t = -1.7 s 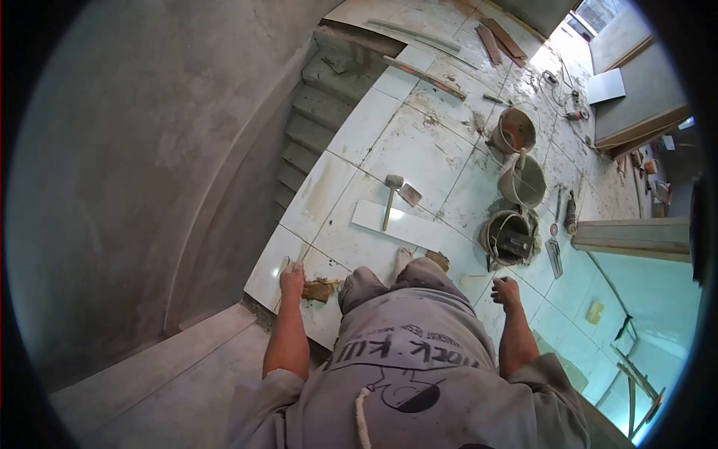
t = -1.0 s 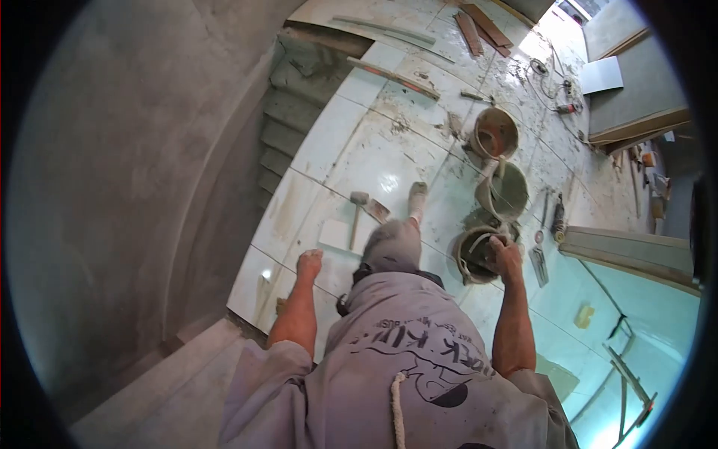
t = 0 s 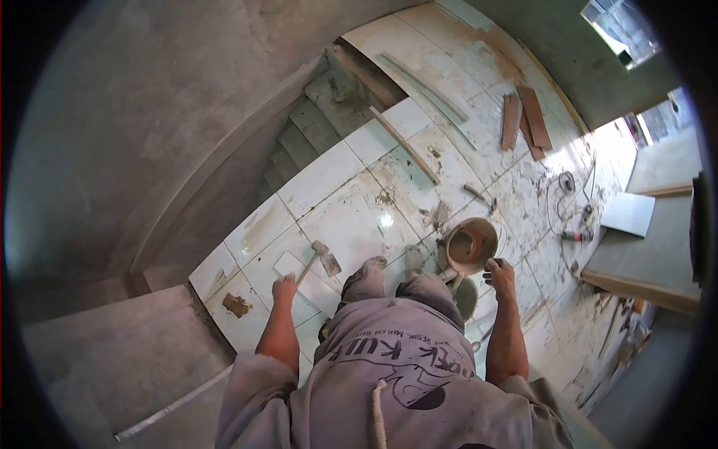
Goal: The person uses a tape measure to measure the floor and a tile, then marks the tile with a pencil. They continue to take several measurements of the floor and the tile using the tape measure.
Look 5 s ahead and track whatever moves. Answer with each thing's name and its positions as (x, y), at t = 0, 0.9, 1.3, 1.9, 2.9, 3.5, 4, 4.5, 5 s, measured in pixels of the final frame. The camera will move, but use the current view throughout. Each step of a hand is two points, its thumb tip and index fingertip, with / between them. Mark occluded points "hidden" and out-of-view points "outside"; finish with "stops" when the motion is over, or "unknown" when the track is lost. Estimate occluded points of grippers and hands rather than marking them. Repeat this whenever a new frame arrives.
left hand: (295, 280)/(290, 280) (324, 314)/(326, 315) (313, 321)/(316, 320) (333, 361)/(336, 360) (374, 339)/(378, 334) (384, 339)/(385, 339) (310, 344)/(316, 346) (305, 318)/(309, 321) (306, 311)/(309, 314)
right hand: (491, 260)/(489, 263) (419, 214)/(424, 213) (385, 225)/(389, 224) (321, 259)/(324, 253) (329, 204)/(331, 202) (329, 206)/(334, 204) (373, 193)/(378, 193) (428, 208)/(431, 212) (451, 210)/(455, 215)

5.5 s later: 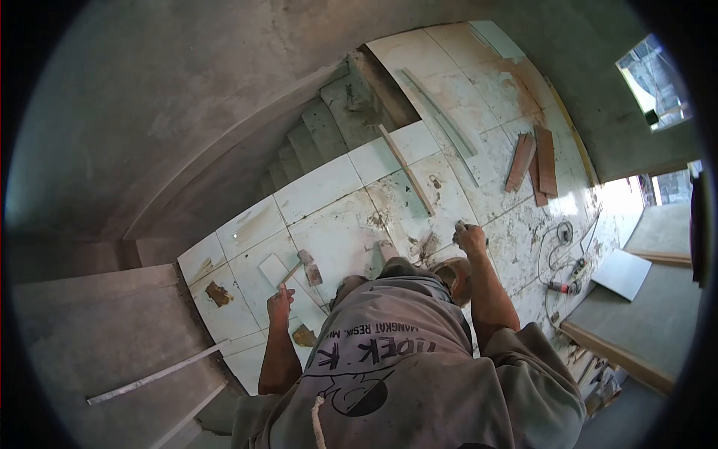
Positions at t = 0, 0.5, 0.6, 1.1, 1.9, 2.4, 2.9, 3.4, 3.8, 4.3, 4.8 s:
left hand: (284, 286)/(291, 291) (287, 322)/(286, 322) (289, 332)/(291, 332) (293, 367)/(302, 365) (309, 364)/(303, 362) (272, 354)/(279, 356) (272, 242)/(279, 245) (481, 106)/(481, 121) (446, 204)/(452, 184) (383, 76)/(397, 93) (425, 161)/(419, 171)
right hand: (457, 230)/(459, 233) (417, 210)/(418, 212) (405, 210)/(408, 210) (338, 241)/(346, 243) (361, 257)/(371, 255) (367, 253)/(377, 249) (426, 156)/(430, 145) (475, 225)/(467, 238) (549, 197)/(532, 177) (434, 265)/(438, 263) (478, 290)/(467, 294)

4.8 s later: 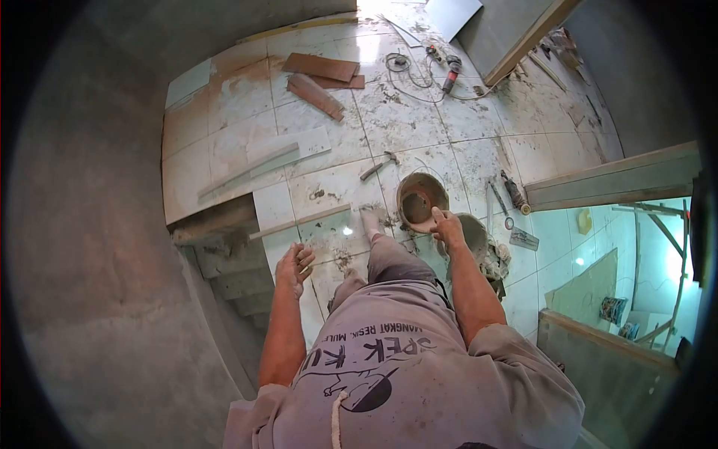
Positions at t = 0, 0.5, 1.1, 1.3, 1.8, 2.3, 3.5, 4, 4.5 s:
tape measure: (398, 62) (398, 62) (398, 62) (398, 62) (398, 62) (398, 62) (419, 16) outside outside
left hand: (293, 244)/(303, 247) (287, 154)/(295, 162) (340, 62)/(340, 72) (344, 46)/(344, 54) (345, 11)/(343, 21) (399, 9)/(404, 16) (406, 9)/(405, 16) outside outside
right hand: (435, 209)/(436, 217) (412, 125)/(416, 134) (457, 107)/(458, 117) (463, 97)/(463, 105) (440, 44)/(444, 54) (423, 21)/(428, 25) (415, 5)/(417, 17) outside outside

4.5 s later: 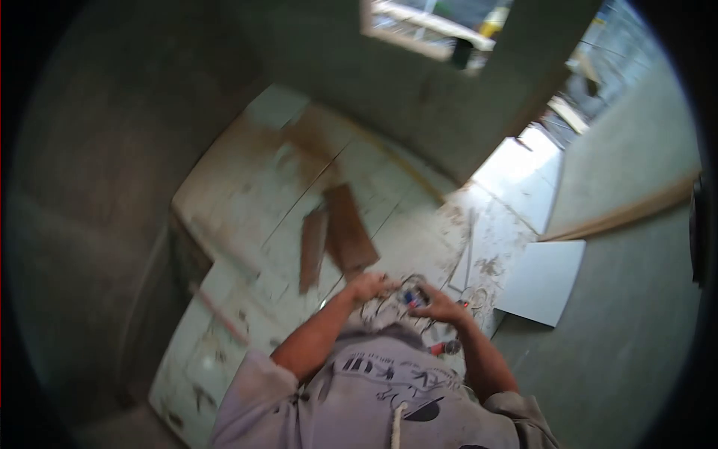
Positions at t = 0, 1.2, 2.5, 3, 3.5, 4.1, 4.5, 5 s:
tape measure: (414, 297) (258, 327) (276, 221) (209, 176) (188, 160) (194, 115) (191, 100) (199, 102)
left hand: (397, 285)/(393, 288) (190, 338)/(204, 331) (186, 292)/(199, 290) (172, 215)/(183, 219) (154, 220)/(161, 220) (152, 185)/(160, 187) (151, 165)/(157, 166) (128, 181)/(133, 182)
right hand: (411, 314)/(418, 288) (258, 337)/(260, 326) (264, 221)/(274, 222) (203, 180)/(211, 181) (189, 162)/(197, 163) (191, 117)/(196, 120) (190, 102)/(195, 104) (196, 103)/(200, 105)

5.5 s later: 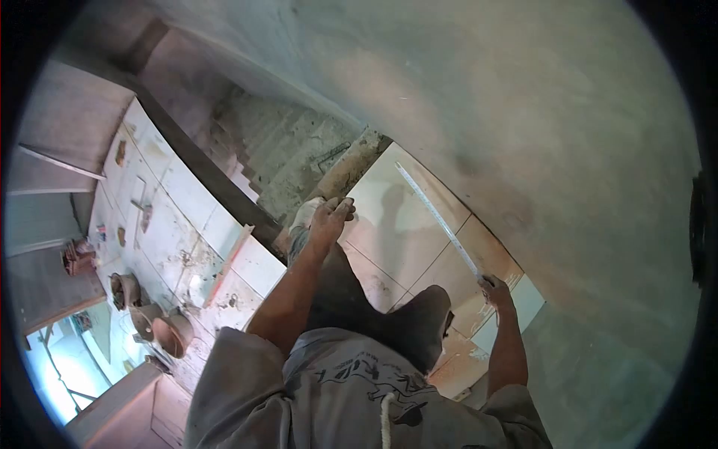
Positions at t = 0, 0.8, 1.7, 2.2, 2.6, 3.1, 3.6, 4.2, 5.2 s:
tape measure: (486, 283) (438, 188) (440, 186) stops
left hand: (348, 200)/(353, 206) (377, 204)/(372, 197) (383, 214)/(378, 204) (382, 217)/(377, 205) (381, 219)/(377, 208) stops
right hand: (480, 281)/(480, 282) (431, 189)/(435, 189) (435, 186)/(437, 185) stops

